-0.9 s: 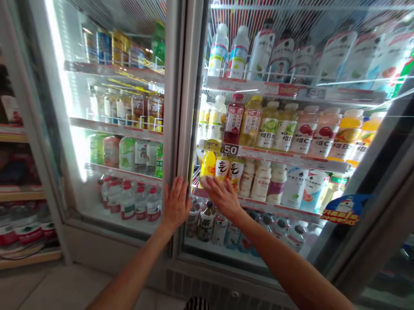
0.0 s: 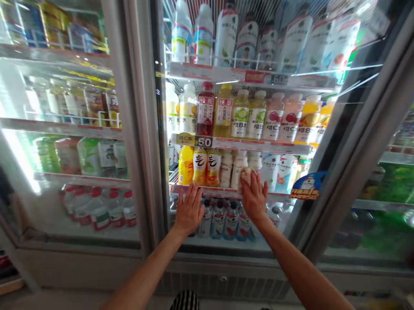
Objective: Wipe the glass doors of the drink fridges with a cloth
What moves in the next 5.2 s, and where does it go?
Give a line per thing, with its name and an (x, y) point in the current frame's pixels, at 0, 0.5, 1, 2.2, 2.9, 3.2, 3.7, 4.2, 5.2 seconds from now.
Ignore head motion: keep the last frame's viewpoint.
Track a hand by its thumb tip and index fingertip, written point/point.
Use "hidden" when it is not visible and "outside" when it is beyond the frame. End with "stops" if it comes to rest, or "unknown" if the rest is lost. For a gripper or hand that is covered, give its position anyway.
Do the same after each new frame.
small beige cloth: (246, 177) (261, 203) (306, 195) (224, 144) (158, 147) (157, 134) (189, 67) (316, 67) (252, 70)
left hand: (202, 205)/(203, 189) (234, 208)/(238, 192) (247, 198)/(254, 183) (188, 159)/(182, 141) (151, 148)/(139, 125) (153, 130)/(139, 104) (161, 110)/(147, 79) (197, 106)/(189, 79) (188, 86)/(180, 59)
right hand: (242, 199)/(238, 187) (267, 207)/(262, 196) (297, 201)/(304, 189) (224, 160)/(219, 148) (167, 154)/(155, 143) (172, 138)/(156, 127) (191, 101)/(182, 82) (288, 95)/(292, 76) (258, 87)/(254, 66)

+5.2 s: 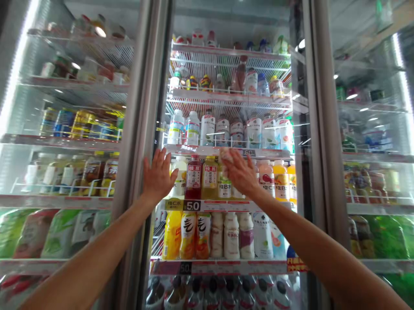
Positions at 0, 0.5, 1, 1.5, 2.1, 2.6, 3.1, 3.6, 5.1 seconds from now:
small beige cloth: (226, 156) (197, 127) (184, 134) (235, 154) (289, 141) (269, 172) (248, 200) (246, 162) (202, 182)
left hand: (177, 169)/(172, 153) (149, 167)/(141, 149) (155, 166)/(148, 146) (187, 161)/(182, 146) (212, 166)/(211, 149) (219, 191)/(221, 174) (221, 207)/(224, 190) (189, 212)/(190, 194) (208, 198)/(207, 183)
right hand: (231, 166)/(226, 154) (187, 148)/(184, 135) (184, 155)/(178, 144) (246, 160)/(241, 148) (271, 160)/(269, 147) (270, 182)/(264, 171) (256, 205)/(248, 193) (238, 187)/(233, 173) (268, 201)/(277, 185)

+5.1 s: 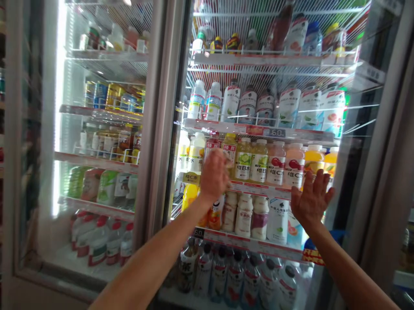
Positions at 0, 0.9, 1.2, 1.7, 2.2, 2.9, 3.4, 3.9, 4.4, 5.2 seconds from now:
small beige cloth: (220, 158) (244, 198) (209, 181) (229, 220) (217, 192) (265, 194) (286, 162) (347, 191) (300, 236) (221, 228)
left hand: (224, 175)/(225, 158) (223, 193)/(234, 183) (207, 195)/(213, 183) (214, 220)/(226, 212) (210, 206)/(218, 196) (250, 190)/(267, 183) (284, 186)/(301, 176) (337, 213)/(355, 206) (285, 240)/(304, 236) (211, 233)/(222, 228)
right hand: (293, 187)/(310, 171) (291, 193)/(305, 176) (289, 194)/(304, 178) (289, 197)/(302, 181) (290, 199)/(301, 183) (296, 201)/(306, 185) (341, 218)/(354, 201) (390, 243)/(410, 224) (340, 244)/(348, 225) (264, 229)/(263, 212)

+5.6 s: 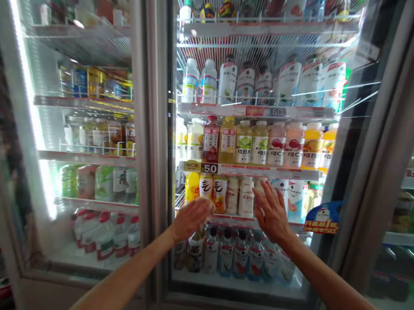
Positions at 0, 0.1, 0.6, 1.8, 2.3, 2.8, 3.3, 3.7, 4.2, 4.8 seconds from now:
small beige cloth: (207, 208) (209, 218) (233, 179) (308, 202) (239, 199) (190, 212) (176, 201) (229, 172) (240, 137) (330, 177)
left hand: (198, 213)/(208, 205) (202, 218)/(212, 211) (232, 201)/(241, 190) (299, 225)/(314, 217) (233, 212)/(245, 206) (192, 218)/(190, 206) (182, 202)/(177, 188) (217, 177)/(223, 162) (247, 161)/(254, 144) (315, 173)/(334, 167)
right hand: (258, 204)/(255, 187) (258, 203)/(255, 187) (282, 210)/(283, 194) (338, 241)/(343, 221) (281, 222)/(282, 206) (253, 216)/(248, 200) (256, 208)/(251, 192) (267, 193)/(267, 175) (300, 182)/(310, 164) (363, 189)/(386, 168)

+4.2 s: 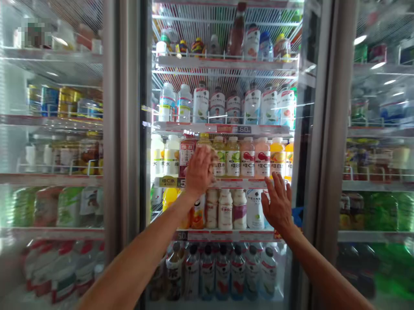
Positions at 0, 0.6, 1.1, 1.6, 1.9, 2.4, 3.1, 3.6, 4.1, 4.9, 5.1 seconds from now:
small beige cloth: (208, 155) (287, 187) (305, 154) (252, 115) (223, 118) (168, 137) (172, 149) (171, 123) (189, 155) hidden hidden
left hand: (216, 176)/(220, 161) (276, 184)/(290, 178) (299, 165)/(311, 156) (257, 135)/(265, 120) (229, 137)/(232, 124) (178, 152)/(176, 136) (171, 159)/(169, 142) (182, 139)/(177, 119) (188, 180)/(186, 161) (130, 173)/(122, 158) (128, 175)/(122, 160)
right hand: (263, 193)/(266, 177) (312, 196)/(322, 178) (334, 193)/(348, 175) (312, 173)/(323, 152) (284, 160)/(291, 140) (246, 160)/(246, 142) (217, 175)/(212, 156) (223, 173)/(219, 153) (185, 178)/(183, 163) unknown

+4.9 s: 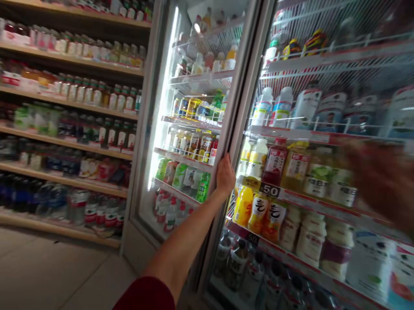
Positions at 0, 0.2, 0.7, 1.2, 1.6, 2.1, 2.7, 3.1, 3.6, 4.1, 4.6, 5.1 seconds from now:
small beige cloth: hidden hidden hidden (286, 136) (280, 129) (262, 98) outside outside outside outside outside outside
left hand: (231, 167)/(228, 154) (230, 168)/(228, 156) (229, 169)/(227, 156) (228, 170)/(227, 155) (228, 171)/(226, 156) (225, 171)/(223, 155) (293, 49)/(291, 28) (294, 50)/(290, 32) (293, 52)/(289, 34) (292, 36)/(292, 13) (289, 37)/(285, 17) (294, 33)/(284, 23)

